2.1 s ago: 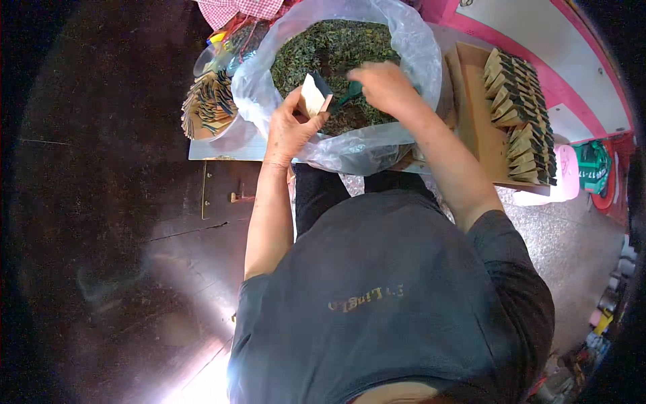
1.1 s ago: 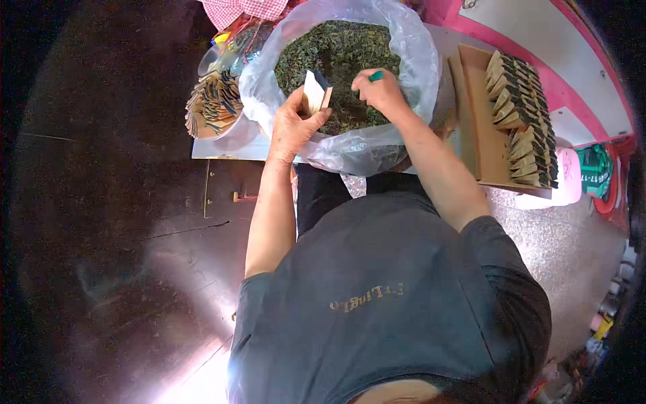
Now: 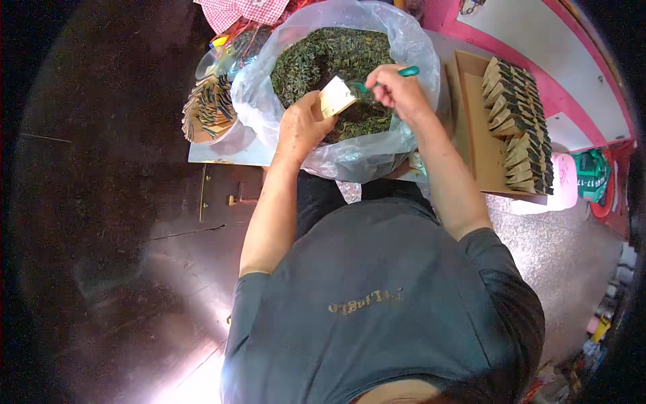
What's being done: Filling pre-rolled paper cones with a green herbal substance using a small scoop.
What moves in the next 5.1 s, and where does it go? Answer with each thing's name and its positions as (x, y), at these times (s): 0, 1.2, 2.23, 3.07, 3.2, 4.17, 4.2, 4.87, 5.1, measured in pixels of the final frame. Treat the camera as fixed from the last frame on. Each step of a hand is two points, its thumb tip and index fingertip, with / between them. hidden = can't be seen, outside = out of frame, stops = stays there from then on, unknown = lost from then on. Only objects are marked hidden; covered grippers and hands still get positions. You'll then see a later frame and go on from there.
green plastic scoop: (380, 83) (358, 94) (356, 85) (356, 94) (359, 92) (348, 88) (348, 89) (359, 94) (360, 92)
small kraft paper pouch: (336, 97) (319, 100) stops
right hand: (373, 75)/(367, 85) (350, 87)/(349, 96) (338, 88)/(338, 94) (349, 87)/(350, 96) (357, 84)/(354, 93) (331, 89)/(336, 95) (330, 89)/(337, 95) (349, 91)/(349, 95) (358, 85)/(355, 95)

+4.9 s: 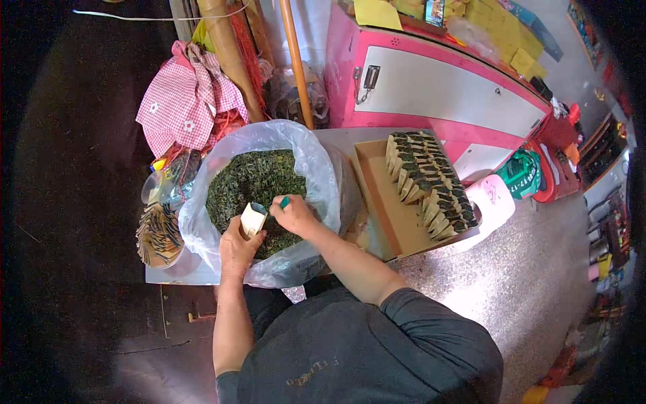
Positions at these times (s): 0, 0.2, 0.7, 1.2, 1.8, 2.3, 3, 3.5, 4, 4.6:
green plastic scoop: (282, 206) (282, 204) (292, 191) (271, 201) (281, 195) (285, 227) stops
small kraft paper pouch: (253, 219) (252, 220) (252, 220) (251, 220) (251, 221) (249, 212) (259, 215) (265, 221) (268, 216) (254, 219)
left hand: (263, 233)/(246, 220) (263, 234)/(246, 220) (263, 233)/(246, 221) (263, 234)/(247, 221) (262, 234)/(246, 222) (265, 225)/(246, 208) (273, 227)/(253, 204) (278, 231)/(262, 204) (240, 215)/(280, 206) (267, 227)/(274, 218)
right hand: (273, 204)/(275, 207) (280, 197)/(279, 206) (294, 182)/(288, 191) (258, 201)/(265, 205) (279, 195)/(283, 198) (283, 213)/(270, 197) (276, 215)/(266, 201) (275, 209)/(275, 206) (285, 186)/(270, 178) (272, 207)/(264, 198)

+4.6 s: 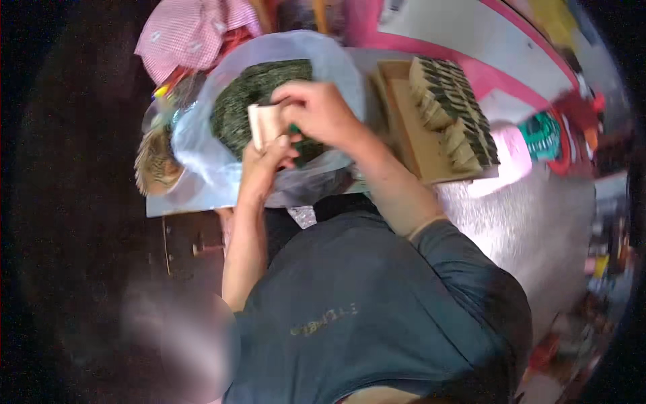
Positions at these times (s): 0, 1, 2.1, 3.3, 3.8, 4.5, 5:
left hand: (280, 134)/(288, 127) (412, 115)/(413, 109) (422, 115)/(422, 110) (169, 181)/(167, 182) (166, 177)/(166, 180) (159, 185)/(159, 191) (161, 179)/(160, 183)
right hand: (289, 109)/(280, 100) (457, 131)/(460, 131) (466, 135)/(468, 125) (413, 114)/(410, 107) (413, 118)/(411, 112) (401, 127)/(400, 122) (393, 129)/(393, 124)

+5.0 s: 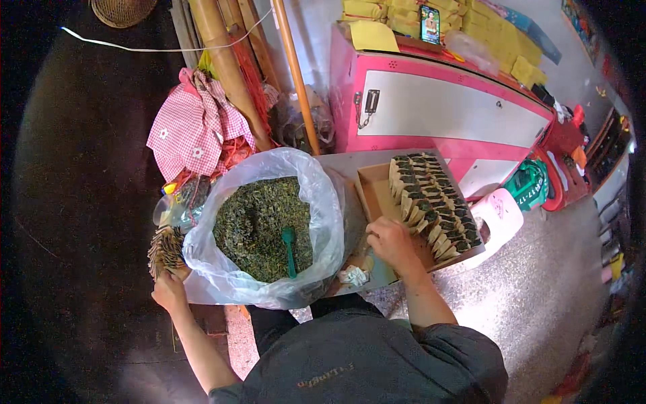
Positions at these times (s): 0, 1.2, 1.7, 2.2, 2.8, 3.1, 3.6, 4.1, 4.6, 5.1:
small kraft paper pouch: hidden (162, 277) (181, 260) (233, 259) (287, 256) (290, 256) (284, 252) stops
left hand: (170, 274)/(168, 277) (151, 270)/(150, 276) (175, 252)/(168, 263) (295, 257)/(280, 259) (299, 260)/(286, 255) (299, 263)/(288, 247) (272, 255)/(270, 240) (277, 258)/(259, 231) (280, 266)/(266, 236) (270, 263)/(263, 246)
right hand: (371, 236)/(370, 232) (365, 240)/(365, 236) (346, 240)/(344, 234) (303, 259)/(296, 249) (299, 255)/(302, 250) (306, 244)/(309, 243) (306, 257)/(301, 249) (309, 264)/(301, 245) (294, 278)/(285, 263) (297, 273)/(293, 265)

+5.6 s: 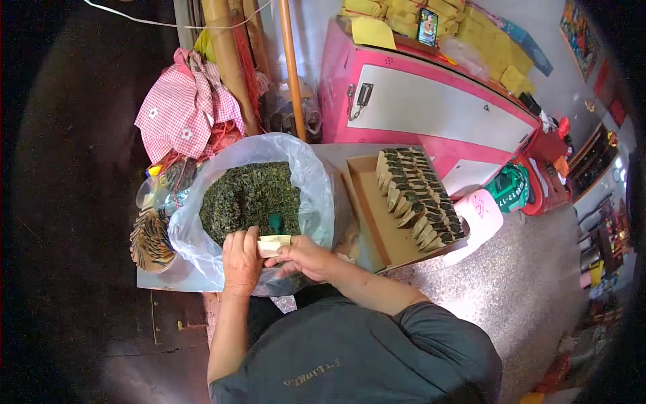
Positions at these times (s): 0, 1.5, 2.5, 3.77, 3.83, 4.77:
green plastic scoop: (276, 224) (276, 224) (278, 232) (296, 193) (294, 196) (275, 212)
small kraft paper pouch: (273, 245) (257, 242) (236, 234) (251, 226) stops
left hand: (257, 245)/(254, 229) (265, 261)/(254, 230) (250, 254)/(236, 230) (256, 248)/(239, 229) stops
right hand: (277, 251)/(262, 243) (277, 259)/(263, 249) (284, 233)/(277, 226) (304, 180)/(295, 186) (302, 182)/(293, 188) (271, 212)/(266, 213)

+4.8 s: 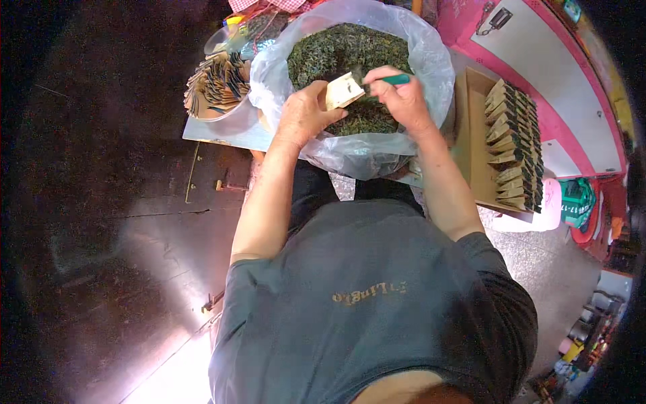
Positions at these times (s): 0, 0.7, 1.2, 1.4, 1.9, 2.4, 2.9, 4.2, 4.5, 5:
green plastic scoop: (384, 82) (385, 91) (406, 74) (394, 75) (386, 77) (381, 87) (401, 73) (389, 85) (405, 71) (397, 71)
right hand: (377, 81)/(369, 79) (390, 82)/(383, 87) (418, 66)/(408, 69) (405, 66)/(396, 69) (387, 71)/(379, 71) (377, 80)/(372, 87) (416, 63)/(404, 66) (396, 75)/(388, 80) (416, 63)/(405, 65) (399, 66)/(391, 68)

